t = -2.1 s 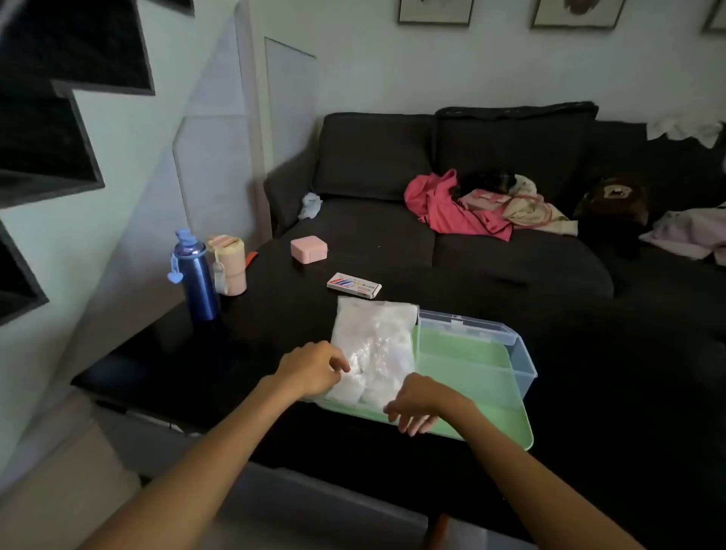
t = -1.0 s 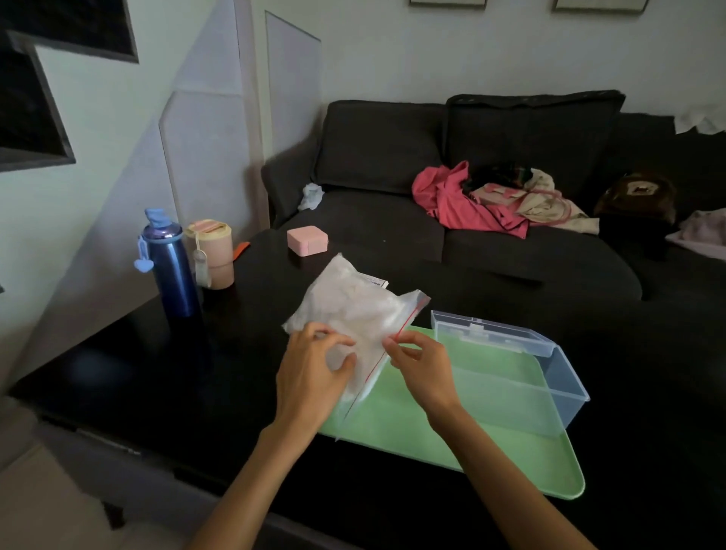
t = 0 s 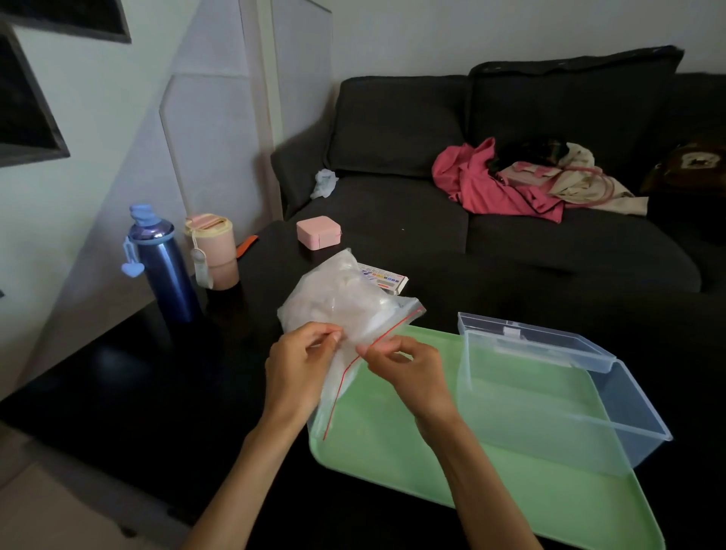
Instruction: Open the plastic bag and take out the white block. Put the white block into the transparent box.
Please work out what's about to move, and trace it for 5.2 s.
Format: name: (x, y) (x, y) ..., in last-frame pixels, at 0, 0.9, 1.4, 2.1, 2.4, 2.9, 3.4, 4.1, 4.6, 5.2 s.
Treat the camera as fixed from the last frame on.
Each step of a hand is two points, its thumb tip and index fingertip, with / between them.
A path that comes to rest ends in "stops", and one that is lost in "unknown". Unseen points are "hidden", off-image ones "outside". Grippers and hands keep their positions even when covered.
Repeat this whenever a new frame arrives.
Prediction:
clear zip bag of white cotton pads: (343, 318) (344, 322) (349, 331) (343, 343) (340, 342) (336, 340) (345, 342) (340, 348) (345, 352) (345, 352)
white block of cotton pads: hidden hidden hidden hidden hidden hidden (357, 396) (411, 353) (465, 351) (546, 412)
left hand: (337, 335)/(345, 334) (365, 342)/(368, 352) (300, 311)/(306, 314) (304, 361)/(319, 366) (326, 395)/(322, 318) (321, 427)/(321, 331) (330, 365)/(321, 333) (332, 367)/(334, 346) (436, 335)/(437, 345) (480, 378)/(470, 383)
right hand: (355, 349)/(370, 359) (383, 350)/(379, 363) (415, 368)/(421, 346) (440, 364)/(440, 366) (378, 396)/(371, 365) (359, 427)/(352, 396) (377, 415)/(369, 383) (416, 356)/(406, 342) (462, 348)/(449, 334) (536, 403)/(532, 407)

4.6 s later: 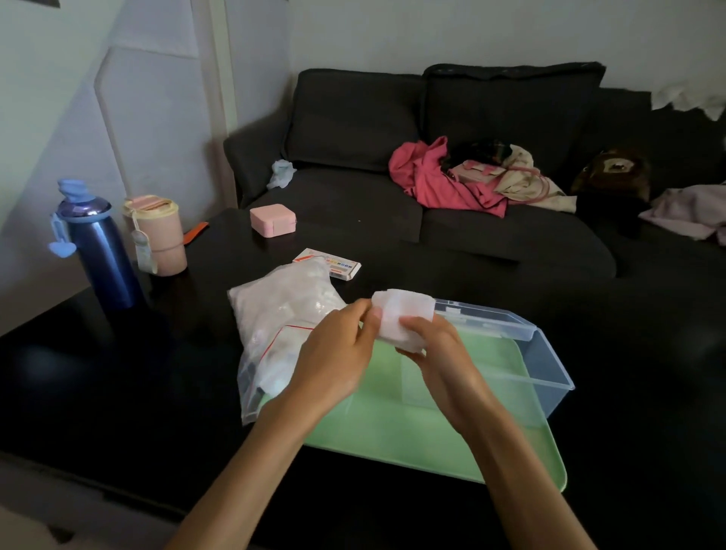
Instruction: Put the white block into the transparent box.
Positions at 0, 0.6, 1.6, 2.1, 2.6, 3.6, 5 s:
white block of cotton pads: (402, 318) (474, 372) (431, 387) (428, 385) (427, 394) stops
white block of cotton pads: hidden hidden hidden hidden hidden (292, 360) (430, 378)
left hand: (376, 305)/(379, 316) (418, 346)/(410, 352) (408, 361)/(405, 351) (410, 368)/(405, 357) (268, 333)/(269, 346) (271, 332)/(263, 337) (418, 373)/(409, 342)
right hand: (400, 317)/(388, 303) (467, 367)/(464, 370) (428, 389)/(428, 376) (427, 389)/(417, 373) (324, 356)/(308, 335) (308, 364)/(287, 351) (421, 385)/(427, 373)

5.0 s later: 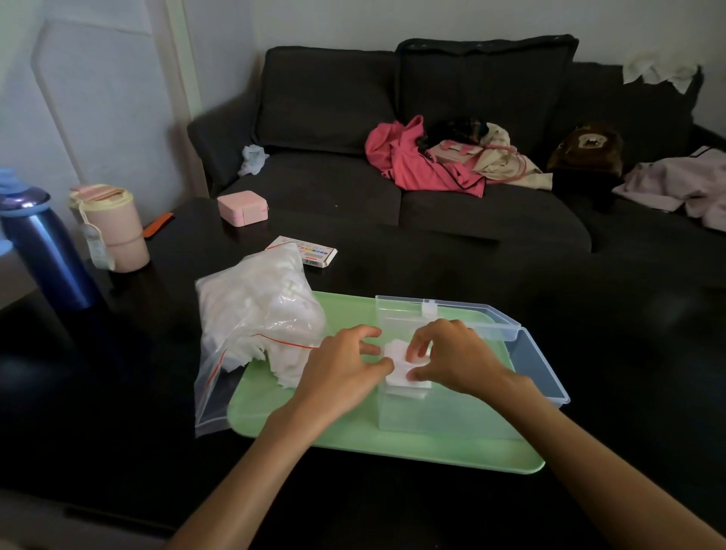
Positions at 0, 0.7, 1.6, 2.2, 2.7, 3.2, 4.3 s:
clear zip bag of white cotton pads: (261, 320) (261, 320) (261, 320) (250, 303) (260, 313) (252, 326) (251, 334)
white block of cotton pads: (406, 364) (407, 365) (407, 364) (423, 369) stops
left hand: (394, 360)/(385, 328) (397, 359)/(384, 327) (399, 361)/(385, 325) (318, 339)/(323, 324) (265, 343)/(277, 323) (265, 318)/(290, 328) (271, 328)/(269, 316)
right hand: (399, 371)/(404, 359) (401, 358)/(404, 352) (413, 369)/(426, 360) (400, 328)/(404, 332) (315, 336)/(311, 329) (325, 323)/(323, 290) (322, 352)/(330, 338)

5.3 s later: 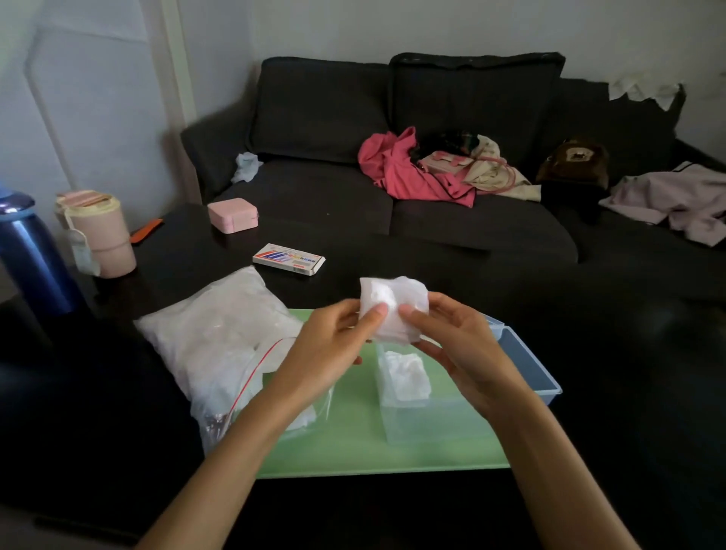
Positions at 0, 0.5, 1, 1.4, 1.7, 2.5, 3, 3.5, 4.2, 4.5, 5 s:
clear zip bag of white cotton pads: (227, 346) (227, 346) (227, 346) (227, 346) (227, 346) (232, 337) (237, 335) (221, 348) stops
white block of cotton pads: (394, 307) (411, 326) (405, 359) (407, 362) (409, 377) (405, 372) stops
white block of cotton pads: (301, 416) (301, 416) (301, 416) (301, 416) (301, 416) (301, 416) (278, 409) (303, 374) (418, 330) (408, 350) (408, 378)
left hand: (385, 302)/(390, 309) (390, 310)/(401, 326) (393, 349)/(381, 331) (400, 346)/(397, 330) (394, 359)/(387, 328) (250, 361)/(250, 356) (247, 355)/(245, 353) (274, 314)/(282, 304) (385, 310)/(386, 302) (402, 346)/(400, 338) (386, 350)/(387, 340)
right hand: (400, 309)/(398, 293) (405, 332)/(413, 309) (406, 359)/(416, 345) (399, 359)/(402, 352) (407, 384)/(399, 361) (306, 383)/(301, 381) (284, 410)/(301, 381) (299, 382)/(315, 352) (419, 331)/(431, 316) (398, 355)/(422, 348) (403, 379)/(395, 351)

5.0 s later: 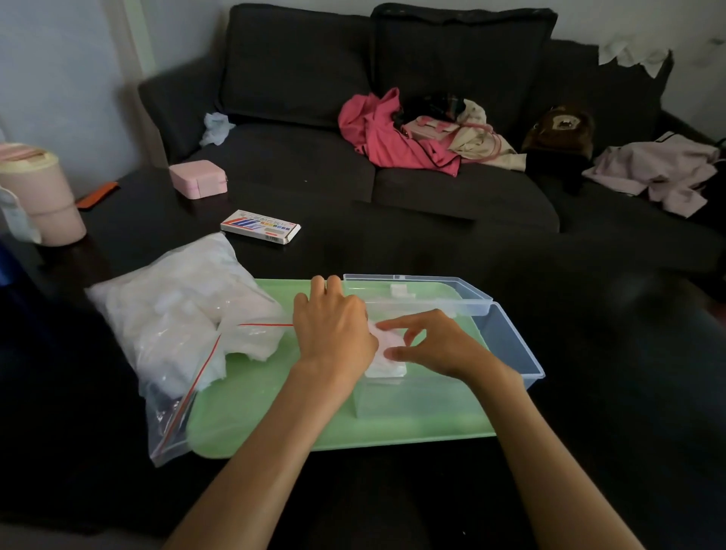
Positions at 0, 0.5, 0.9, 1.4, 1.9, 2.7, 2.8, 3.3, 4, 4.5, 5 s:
clear zip bag of white cotton pads: (184, 323) (184, 323) (184, 323) (211, 322) (198, 301) (218, 334) (206, 320) (209, 325) (208, 307) (211, 310) (214, 305)
white block of cotton pads: (386, 349) (384, 343) (381, 334) stops
white block of cotton pads: hidden hidden hidden hidden hidden hidden hidden hidden hidden (243, 356) (273, 299)
left hand: (363, 320)/(364, 310) (361, 318)/(369, 303) (347, 281)/(348, 266) (149, 260)/(160, 262) (136, 197)/(122, 193) (224, 270)/(208, 266) (248, 326)/(226, 309) (186, 333)/(174, 350) (202, 331)/(209, 306) (195, 365)/(206, 301) (211, 338)/(231, 295)
right hand: (381, 351)/(373, 322) (390, 375)/(412, 363) (415, 358)/(418, 338) (281, 328)/(251, 303) (278, 337)/(264, 332) (280, 294)/(289, 292) (264, 290)/(288, 285) (268, 334)/(252, 323) (232, 371)/(233, 312) (260, 399)/(257, 376) (275, 300)/(272, 287)

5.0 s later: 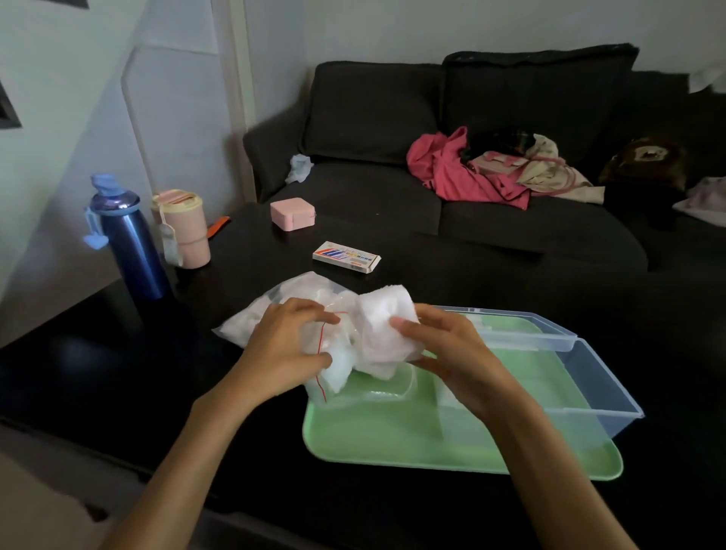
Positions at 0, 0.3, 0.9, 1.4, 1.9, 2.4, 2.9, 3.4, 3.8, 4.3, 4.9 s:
clear zip bag of white cotton pads: (313, 325) (297, 331) (297, 331) (297, 331) (297, 331) (297, 331) (297, 331) (297, 331) (297, 331) (297, 331) (305, 326)
white block of cotton pads: (386, 324) (414, 333) (484, 316) (505, 324) (524, 327) (510, 379) (503, 382) (503, 387) (510, 387) stops
left hand: (326, 354)/(342, 318) (407, 297)/(410, 296) (462, 303)/(472, 306) (509, 318)/(511, 323) (527, 322)/(515, 309) (471, 364)/(487, 358) (457, 368)/(481, 360) (455, 365)/(482, 361) (452, 366)/(482, 356) (394, 327)/(380, 279) (337, 312)/(332, 323)
right hand: (388, 326)/(382, 314) (418, 330)/(406, 315) (497, 322)/(480, 318) (520, 330)/(512, 328) (532, 326)/(507, 328) (512, 378)/(516, 377) (498, 373)/(521, 373) (500, 401)/(484, 371) (516, 371)/(494, 377) (477, 330)/(473, 329) (364, 357)/(367, 329)

